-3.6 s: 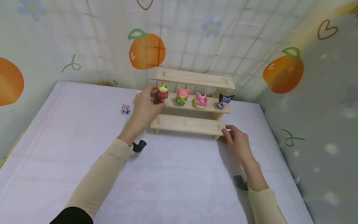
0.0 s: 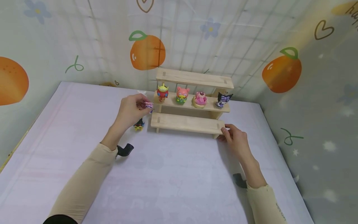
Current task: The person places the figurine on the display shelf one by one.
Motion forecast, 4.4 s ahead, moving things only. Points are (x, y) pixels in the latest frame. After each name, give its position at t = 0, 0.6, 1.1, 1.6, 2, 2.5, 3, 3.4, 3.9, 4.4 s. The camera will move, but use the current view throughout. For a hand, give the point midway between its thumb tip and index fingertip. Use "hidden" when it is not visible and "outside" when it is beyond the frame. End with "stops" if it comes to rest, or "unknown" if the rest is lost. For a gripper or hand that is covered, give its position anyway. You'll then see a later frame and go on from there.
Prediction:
small pink and white My Melody figurine: (149, 106) (162, 117) (163, 117) (172, 119) (181, 120) (197, 123) (210, 126) (217, 124) (220, 125) (220, 125)
left hand: (163, 107) (175, 117) (175, 118) (182, 119) (191, 121) (206, 123) (219, 125) (225, 125) (228, 125) (228, 124)

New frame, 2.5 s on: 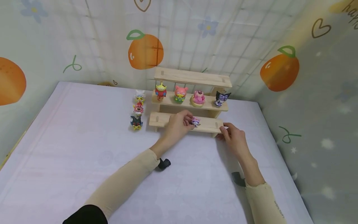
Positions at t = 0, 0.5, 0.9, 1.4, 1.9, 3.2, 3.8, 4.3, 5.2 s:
small pink and white My Melody figurine: (195, 122) (209, 124) (215, 123) (218, 124) stops
left hand: (205, 122) (217, 124) (223, 124) (226, 123) (226, 123) (212, 120) (192, 111) (168, 104) (138, 105)

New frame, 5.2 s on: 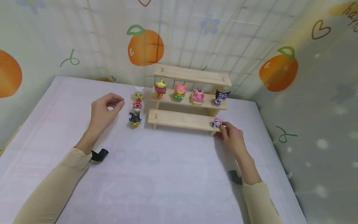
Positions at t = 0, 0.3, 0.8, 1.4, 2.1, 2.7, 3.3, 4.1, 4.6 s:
Pikachu figurine in black hood: (135, 118) (135, 118) (136, 118) (135, 117) (135, 118) (136, 117) (138, 115) (154, 114) (156, 114)
left hand: (137, 101) (141, 106) (148, 117) (148, 119) (149, 120) (149, 119) (151, 116) (167, 114) (167, 116)

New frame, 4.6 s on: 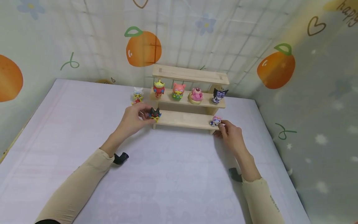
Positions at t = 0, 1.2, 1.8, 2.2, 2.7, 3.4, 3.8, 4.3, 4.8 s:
Pikachu figurine in black hood: (155, 114) (182, 118) (193, 119) (198, 119) stops
left hand: (166, 116) (191, 120) (200, 120) (205, 120) (204, 120) (194, 118) (181, 114) (154, 100) (148, 99)

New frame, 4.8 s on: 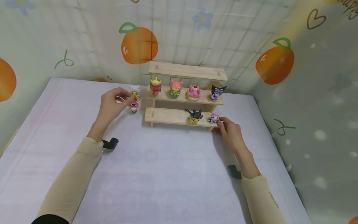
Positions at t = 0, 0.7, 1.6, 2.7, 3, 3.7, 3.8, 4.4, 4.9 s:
pink bear figurine with white base: (134, 105) (134, 104) (136, 101) (148, 107) (149, 107) (168, 112) (170, 112) (174, 112) (174, 113)
left hand: (145, 98) (148, 104) (150, 101) (162, 108) (163, 109) (181, 114) (183, 114) stops

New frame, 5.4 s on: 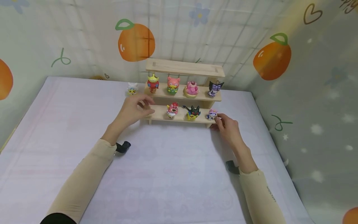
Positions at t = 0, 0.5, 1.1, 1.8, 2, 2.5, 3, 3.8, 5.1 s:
Pikachu figurine in white hood: (133, 89) (133, 89) (133, 89) (133, 90) (133, 89) (132, 89) (131, 93) (130, 97) (146, 105)
left hand: (166, 107) (143, 100) (129, 94) (142, 88) (145, 89) (146, 89) (145, 93) (144, 96) (159, 106)

